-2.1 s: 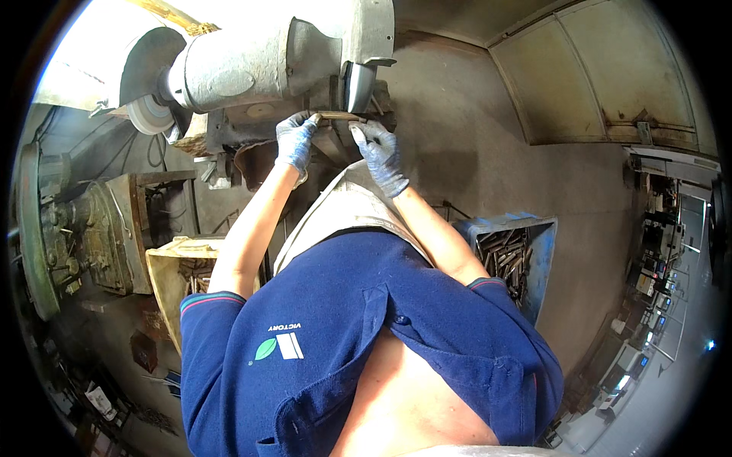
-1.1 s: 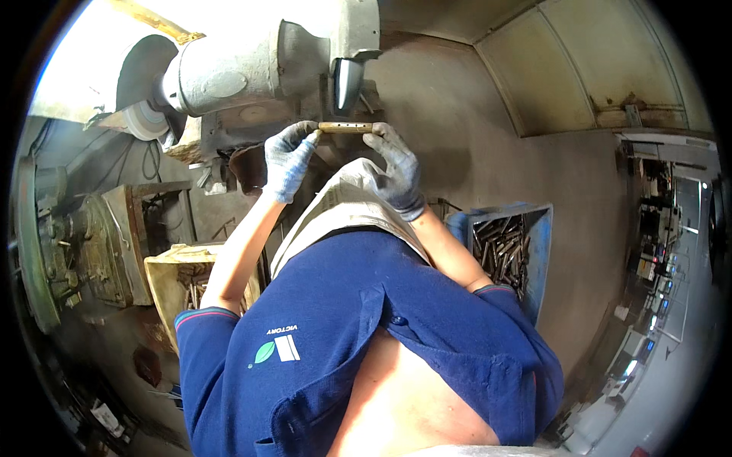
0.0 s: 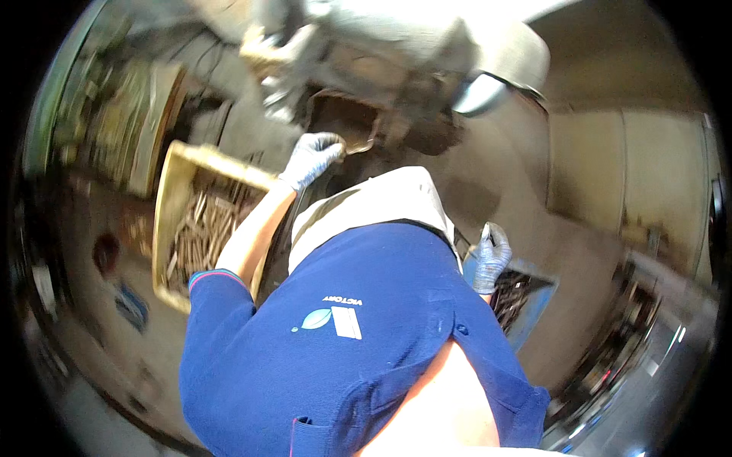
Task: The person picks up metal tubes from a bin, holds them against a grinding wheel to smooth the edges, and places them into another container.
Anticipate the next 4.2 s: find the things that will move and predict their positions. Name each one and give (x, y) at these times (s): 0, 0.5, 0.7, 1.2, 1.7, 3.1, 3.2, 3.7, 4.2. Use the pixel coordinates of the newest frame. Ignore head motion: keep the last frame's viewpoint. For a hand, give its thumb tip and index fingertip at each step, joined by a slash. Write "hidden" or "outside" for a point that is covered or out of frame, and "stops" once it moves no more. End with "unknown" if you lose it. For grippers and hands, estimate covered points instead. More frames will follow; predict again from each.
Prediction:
metal tube with holes: hidden hidden (215, 207) (229, 194) (390, 146) (466, 138) (468, 133) (457, 121) (469, 130)
left hand: (340, 148)/(343, 146) (232, 221)/(227, 214) (241, 211)/(235, 207) (239, 203)/(242, 201) (398, 155)/(405, 156) (443, 128)/(444, 126) (449, 126)/(451, 125) (442, 114)/(444, 112) (454, 121)/(455, 121)
right hand: (486, 235)/(487, 228) (461, 184)/(461, 183) (456, 187)/(455, 187) (457, 209)/(457, 202) (397, 200)/(404, 177) (470, 164)/(481, 155) (474, 157)/(482, 150) (473, 144)/(474, 140) (480, 145)/(475, 147)

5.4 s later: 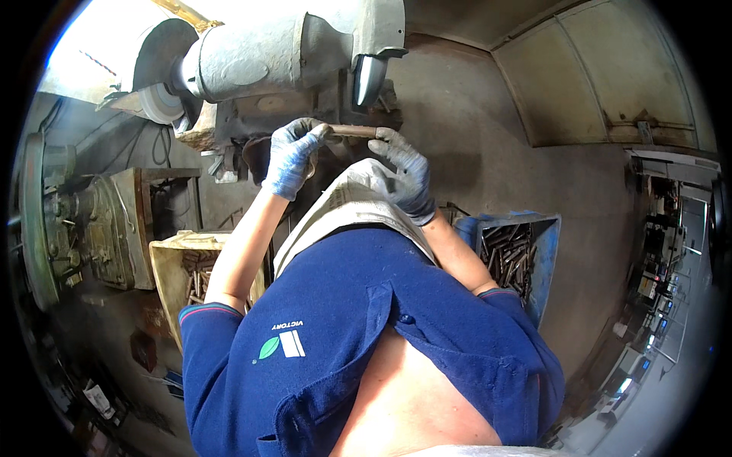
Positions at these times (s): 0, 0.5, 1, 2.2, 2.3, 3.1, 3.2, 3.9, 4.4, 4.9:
metal tube with holes: (352, 131) (365, 119) (377, 113) (353, 109) (349, 109) (366, 132) (376, 135) hidden hidden hidden
left hand: (324, 126)/(327, 129) (339, 125)/(341, 122) (361, 114)/(363, 112) (336, 110)/(340, 108) (330, 111)/(333, 109) (335, 139)/(337, 127) (346, 143)/(348, 129) (319, 152)/(322, 152) (186, 249)/(186, 245) (229, 256)/(225, 254)
right hand: (375, 164)/(373, 145) (385, 139)/(386, 129) (401, 124)/(398, 121) (374, 118)/(372, 127) (369, 116)/(365, 122) (377, 170)/(386, 144) (386, 175)/(397, 150) (511, 292)/(515, 285) (477, 179)/(478, 178) (442, 158)/(444, 159)

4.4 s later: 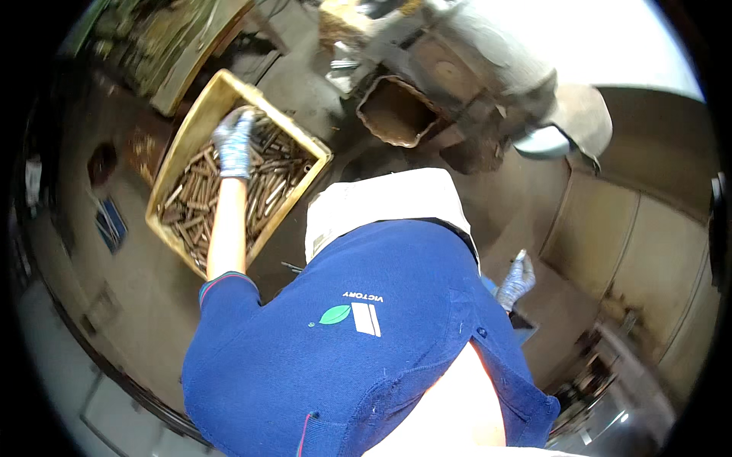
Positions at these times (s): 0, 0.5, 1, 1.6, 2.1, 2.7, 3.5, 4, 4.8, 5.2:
metal tube with holes: hidden hidden (260, 122) (444, 126) (487, 154) (493, 158) (507, 156) (512, 157) (508, 152) (491, 130)
left hand: (252, 110)/(254, 107) (269, 148)/(265, 143) (275, 145)/(266, 141) (451, 137)/(454, 139) (465, 142)/(466, 134) (473, 142)/(474, 138) (490, 142)/(493, 140) (503, 148)/(503, 145) (494, 139)/(495, 138) (479, 119)/(480, 118)
right hand: (521, 254)/(519, 253) (514, 220)/(512, 221) (504, 233)/(502, 232) (440, 181)/(455, 159) (485, 185)/(498, 176) (491, 183)/(500, 179) (509, 180)/(515, 177) (518, 179)/(520, 173) (514, 170)/(506, 170) (501, 151)/(498, 147)

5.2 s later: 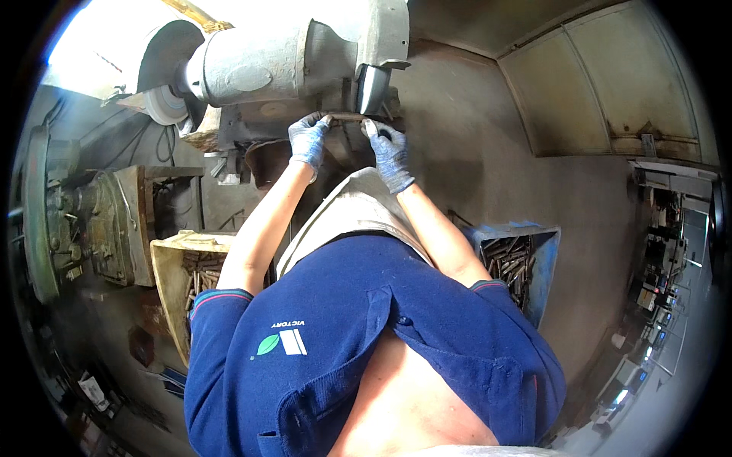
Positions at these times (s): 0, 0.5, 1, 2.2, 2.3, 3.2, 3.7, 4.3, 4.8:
metal tube with holes: (347, 117) (346, 141) (357, 132) (346, 117) (349, 119) (347, 116) (372, 146) (504, 253) hidden
left hand: (331, 117)/(332, 115) (318, 136)/(322, 138) (332, 132)/(335, 133) (330, 120)/(332, 118) (331, 120)/(333, 118) (327, 119)/(330, 116) (342, 155)/(345, 140) (299, 151)/(303, 147) (233, 189)/(235, 184)
right hand: (367, 125)/(364, 123) (360, 176)/(367, 152) (377, 156)/(379, 142) (373, 125)/(367, 126) (375, 124)/(369, 127) (371, 129)/(367, 125) (384, 186)/(393, 164) (516, 275)/(510, 266) (518, 236)/(517, 235)

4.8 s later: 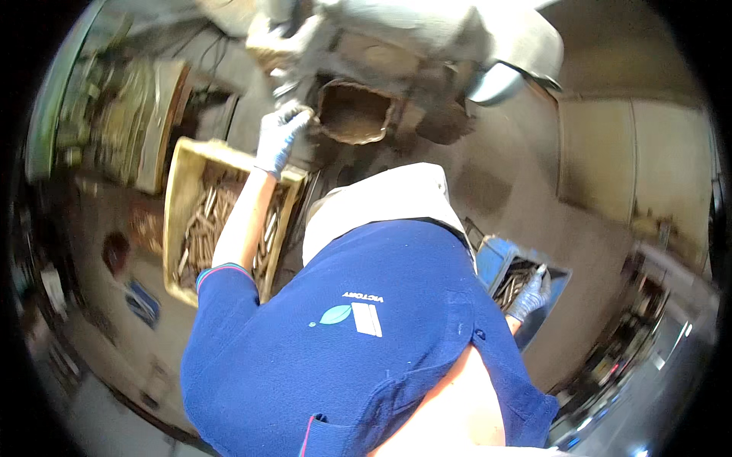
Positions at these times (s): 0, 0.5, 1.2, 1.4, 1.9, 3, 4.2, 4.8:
metal tube with holes: hidden hidden (262, 162) (361, 139) (425, 148) (473, 110) (472, 111) (450, 102)
left hand: (306, 115)/(308, 111) (258, 175)/(252, 177) (236, 160)/(244, 154) (337, 110)/(350, 117) (445, 115)/(445, 125) (453, 102)/(456, 101) (454, 98)/(455, 99) (427, 93)/(430, 93)
right hand: (542, 267)/(540, 266) (491, 174)/(491, 176) (452, 169)/(444, 164) (397, 147)/(389, 134) (438, 154)/(445, 147) (483, 136)/(484, 127) (490, 124)/(479, 123) (462, 129)/(466, 118)

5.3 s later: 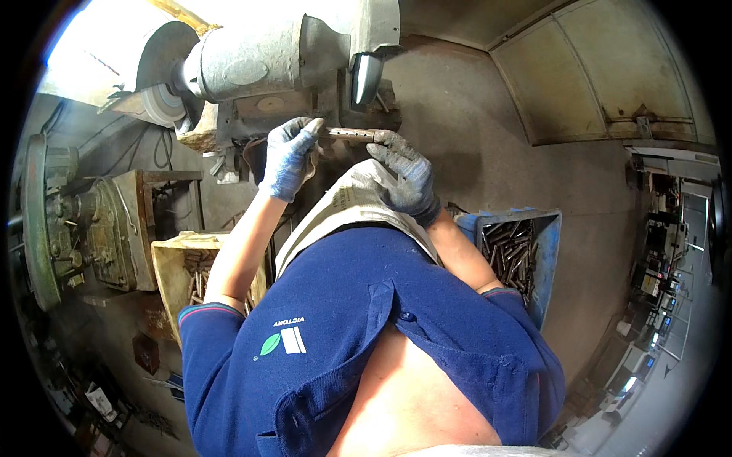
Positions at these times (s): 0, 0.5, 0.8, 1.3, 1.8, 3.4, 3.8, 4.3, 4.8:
metal tube with holes: (350, 134) (357, 116) (375, 111) (345, 109) (347, 108) hidden hidden hidden hidden
left hand: (318, 123)/(321, 131) (332, 120)/(336, 118) (358, 112)/(360, 110) (329, 112)/(332, 110) (331, 108)/(333, 107) (246, 185)/(247, 180) (260, 274)/(257, 273) (252, 250)/(246, 249) (257, 263)/(251, 268)
right hand: (373, 169)/(372, 148) (374, 140)/(377, 126) (394, 123)/(393, 120) (365, 122)/(367, 118) (367, 116)/(365, 118) (474, 198)/(471, 201) (491, 204)/(490, 203) (446, 204)/(446, 205) (435, 210)/(435, 212)

